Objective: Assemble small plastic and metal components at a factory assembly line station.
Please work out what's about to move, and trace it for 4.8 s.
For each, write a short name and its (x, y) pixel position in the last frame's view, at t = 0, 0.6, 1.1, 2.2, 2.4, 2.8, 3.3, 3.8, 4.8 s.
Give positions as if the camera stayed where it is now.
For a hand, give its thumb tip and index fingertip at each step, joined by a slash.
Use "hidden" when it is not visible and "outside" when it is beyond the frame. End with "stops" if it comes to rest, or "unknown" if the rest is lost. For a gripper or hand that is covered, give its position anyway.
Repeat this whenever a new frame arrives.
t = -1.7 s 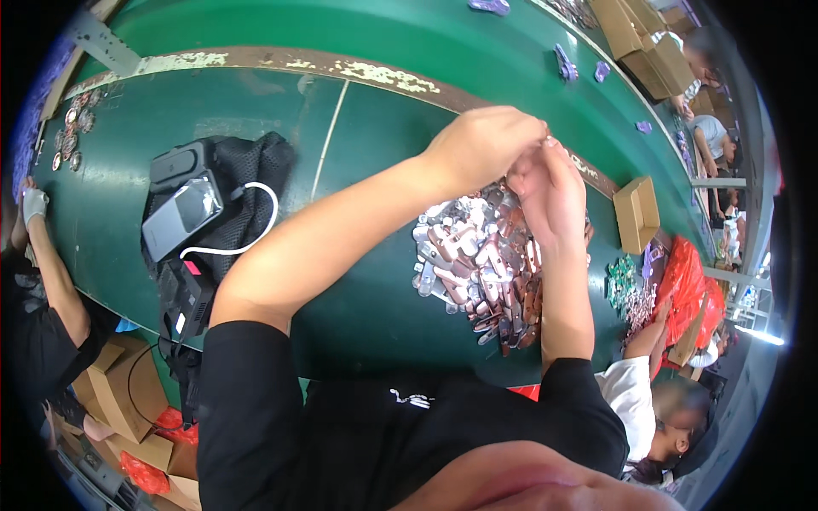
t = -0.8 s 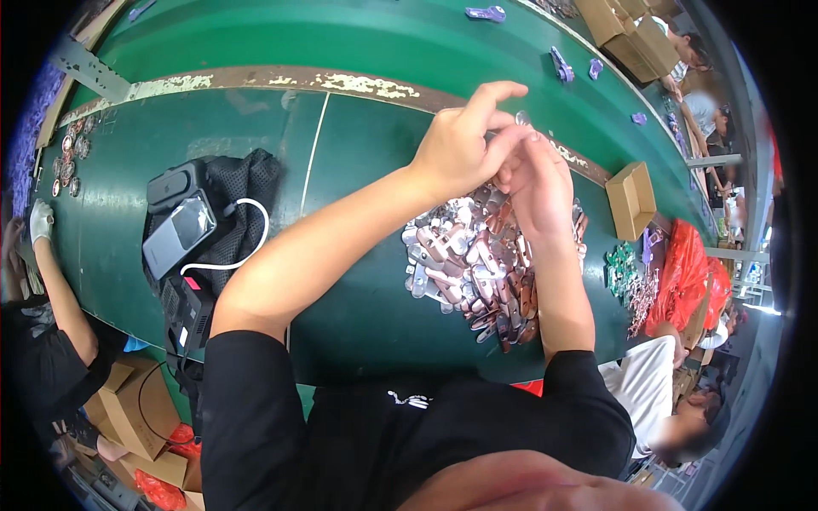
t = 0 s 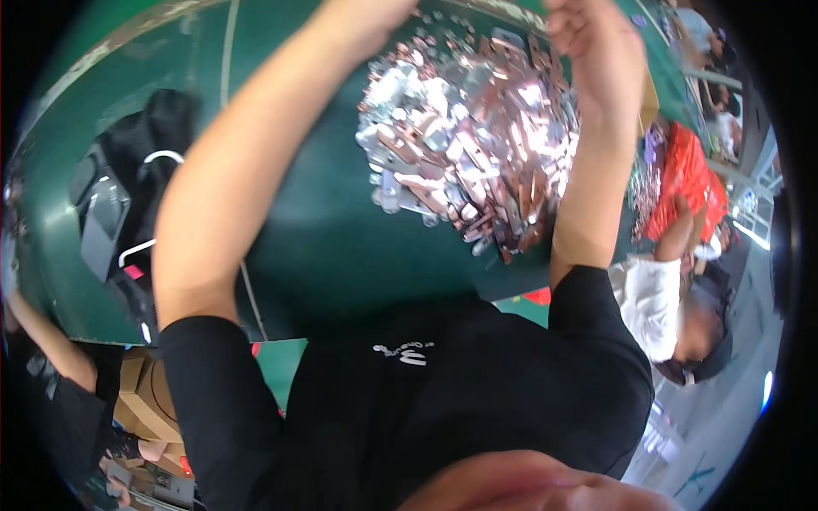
purple plastic mini fan housing: hidden hidden outside outside (588, 5) (512, 1) outside outside hidden
right hand: outside (520, 218)/(608, 157) (493, 200)/(577, 151) outside outside outside outside outside (498, 37)/(478, 9)

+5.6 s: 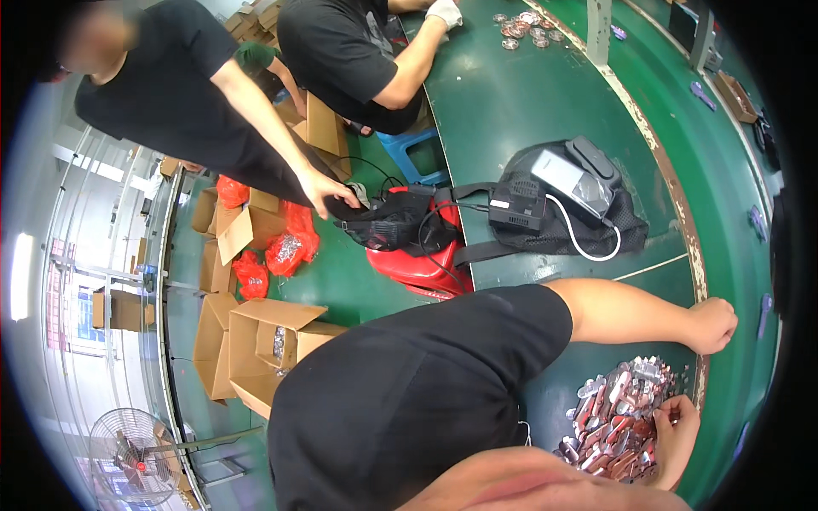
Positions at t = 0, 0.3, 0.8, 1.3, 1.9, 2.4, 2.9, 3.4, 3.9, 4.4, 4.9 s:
small metallic cover plate: hidden hidden hidden hidden hidden hidden (699, 397) (725, 321) hidden hidden hidden
left hand: (722, 340)/(721, 339) (721, 344)/(721, 343) (719, 354)/(719, 353) (718, 356)/(718, 355) (716, 355)/(716, 351) (722, 345)/(719, 339) (708, 395)/(709, 393) (729, 322)/(729, 322) (724, 334)/(728, 331) (702, 387)/(720, 377) (708, 385)/(716, 378)
right hand: (661, 418)/(666, 415) (657, 421)/(663, 417) (658, 425)/(665, 422) (662, 428)/(669, 427) (662, 429)/(668, 430) (687, 414)/(687, 417) (710, 409)/(712, 404) (687, 372)/(691, 369) (700, 370)/(702, 372) (713, 386)/(719, 385) (721, 402)/(724, 388)

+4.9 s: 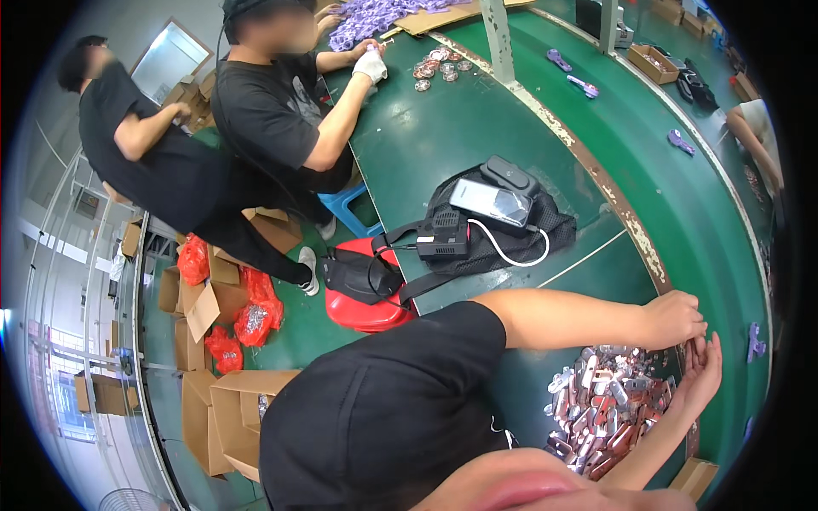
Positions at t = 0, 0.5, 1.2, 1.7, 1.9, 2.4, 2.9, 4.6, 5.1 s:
small metallic cover plate: hidden hidden (690, 290) (687, 297) (686, 300) (688, 297) (697, 302) hidden (690, 339)
purple plastic mini fan housing: hidden hidden hidden hidden hidden (714, 194) (734, 265) hidden (702, 342)
left hand: (690, 336)/(697, 326) (693, 339)/(702, 332) (688, 293)/(695, 288) (692, 292)/(698, 291) (697, 290)/(703, 289) (693, 296)/(696, 297) (695, 308)/(700, 310) (700, 348)/(707, 348) (694, 326)/(698, 340)
right hand: (713, 344)/(712, 331) (727, 352)/(718, 334) (734, 358)/(728, 343) (690, 376)/(689, 375) (682, 391)/(687, 386) (720, 337)/(721, 339) (727, 267)/(738, 266) unknown

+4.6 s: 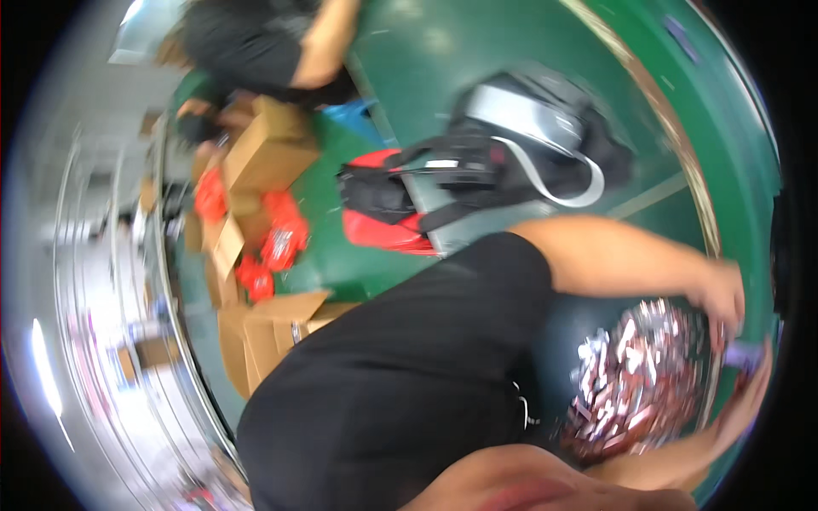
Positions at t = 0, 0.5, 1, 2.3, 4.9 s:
left hand: (725, 321)/(730, 323) (724, 297)/(724, 311) (714, 312)/(712, 310) (711, 300)/(715, 284) unknown

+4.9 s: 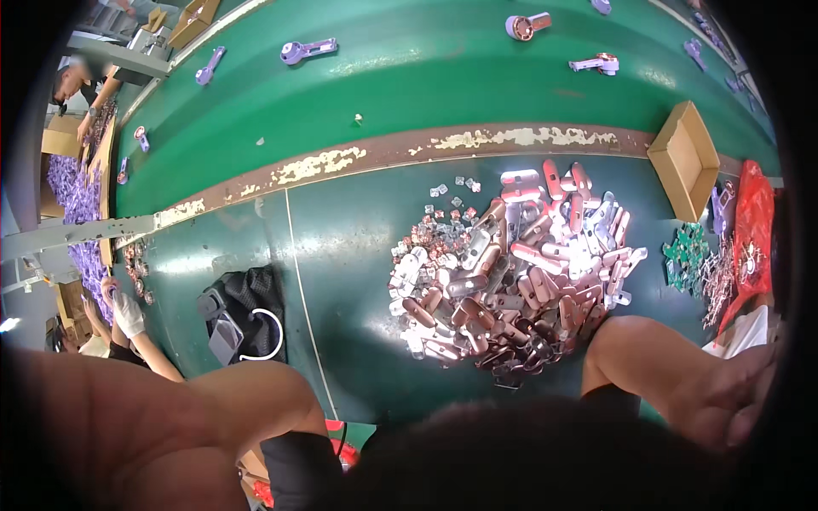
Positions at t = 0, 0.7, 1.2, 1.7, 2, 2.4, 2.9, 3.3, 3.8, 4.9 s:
small metallic cover plate: hidden hidden hidden hidden hidden hidden hidden hidden (438, 141) (423, 86)
left hand: (83, 363)/(79, 270) (124, 477)/(100, 438) (337, 80)/(351, 68) (421, 116)/(420, 111) (415, 164)/(404, 155) (424, 259)/(410, 235) (445, 251)/(438, 224) (446, 250)/(436, 238) (416, 163)/(426, 152) (427, 99)/(429, 86)

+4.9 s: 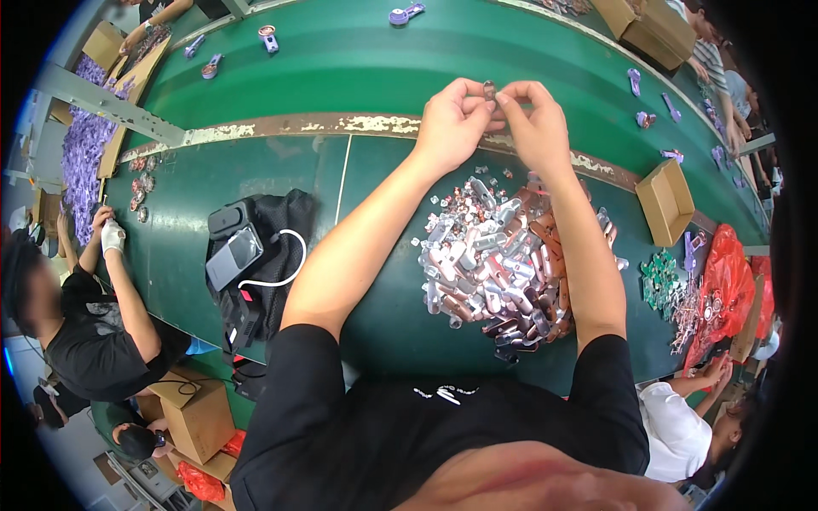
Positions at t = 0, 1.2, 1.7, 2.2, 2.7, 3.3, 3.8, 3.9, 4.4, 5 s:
small metallic cover plate: (489, 93) (484, 106) (510, 97) (491, 102) (502, 104) (513, 123) hidden hidden hidden hidden
purple plastic mini fan housing: (405, 14) (405, 14) (405, 14) (489, 48) (606, 131) (504, 119) (492, 104) (506, 103) (504, 114) (504, 118)
left hand: (491, 103)/(493, 95) (486, 100)/(491, 94) (496, 101)/(501, 97) (487, 99)/(495, 99) (495, 101)/(503, 101) (507, 121)/(517, 124) (504, 115)/(518, 119) (494, 107)/(512, 115) (495, 110)/(517, 120) (512, 126)/(511, 129)
right hand: (503, 96)/(507, 97) (508, 93)/(505, 110) (496, 56)/(499, 53) (473, 37)/(448, 26) (623, 115)/(623, 88) (536, 95)/(527, 73) (537, 87)/(525, 74) (529, 83)/(516, 71) (510, 97)/(501, 82) (508, 104)/(496, 85)

